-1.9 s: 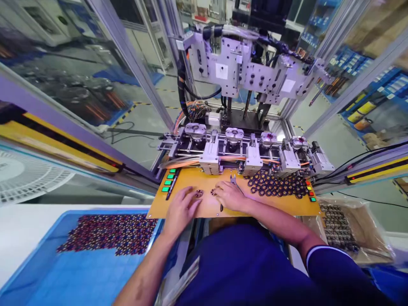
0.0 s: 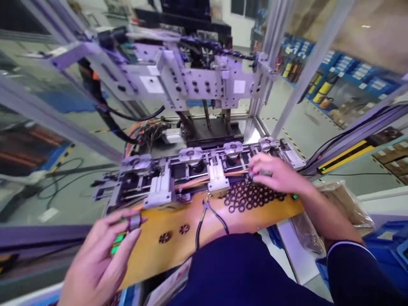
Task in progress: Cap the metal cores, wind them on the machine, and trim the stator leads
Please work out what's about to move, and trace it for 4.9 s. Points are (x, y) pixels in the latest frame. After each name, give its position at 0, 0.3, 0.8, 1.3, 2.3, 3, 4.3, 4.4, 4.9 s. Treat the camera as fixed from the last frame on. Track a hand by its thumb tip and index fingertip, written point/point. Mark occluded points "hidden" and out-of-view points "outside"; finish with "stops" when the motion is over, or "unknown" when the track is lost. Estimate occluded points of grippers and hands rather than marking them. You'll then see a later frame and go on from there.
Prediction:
copper-wound stator: (133, 223) (160, 260) (169, 247) (168, 242) stops
copper-wound stator: (253, 174) (190, 246) (179, 242) stops
black-capped metal core: hidden hidden (231, 209) (232, 209) (165, 238) (129, 158) (133, 162) stops
left hand: (142, 236)/(150, 225) (162, 267)/(164, 264) (188, 239)/(169, 223) (167, 273)/(134, 258) (166, 254)/(146, 240) (185, 234)/(175, 219) (160, 248)/(140, 231) (137, 237)/(116, 220) (142, 174)/(141, 162)
right hand: (251, 178)/(249, 179) (190, 251)/(191, 253) (232, 217)/(230, 215) (232, 216)/(226, 218) (166, 241)/(168, 240) (126, 167)/(125, 161) (156, 163)/(132, 162) (172, 169)/(143, 165) (254, 220)/(244, 212)

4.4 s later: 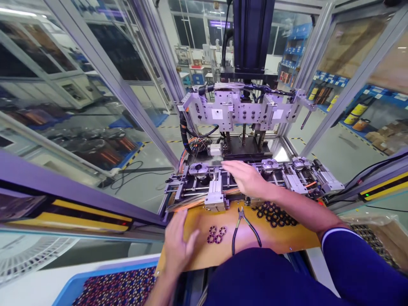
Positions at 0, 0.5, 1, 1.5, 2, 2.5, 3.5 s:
black-capped metal core: hidden (279, 220) (277, 220) (253, 251) (245, 200) (236, 162) (236, 165)
left hand: (199, 225)/(190, 207) (207, 176)/(203, 167) (228, 232)/(224, 211) (252, 259)/(250, 243) (218, 241)/(208, 226) (212, 237)/(203, 225) (213, 237)/(204, 225)
right hand: (234, 174)/(218, 168) (292, 233)/(282, 223) (277, 229)/(272, 229) (258, 263)/(255, 259) (246, 204)/(245, 207) (234, 167)/(235, 166) (243, 167)/(236, 165)

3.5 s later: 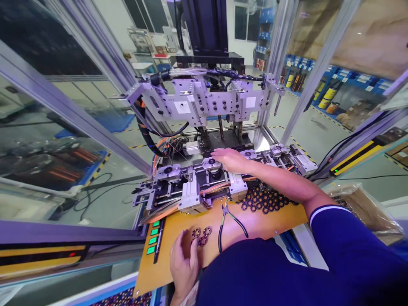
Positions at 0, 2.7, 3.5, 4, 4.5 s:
right hand: (219, 163)/(211, 161) (247, 155)/(246, 157) (257, 160)/(245, 159) (262, 167)/(251, 162) (241, 213)/(243, 209)

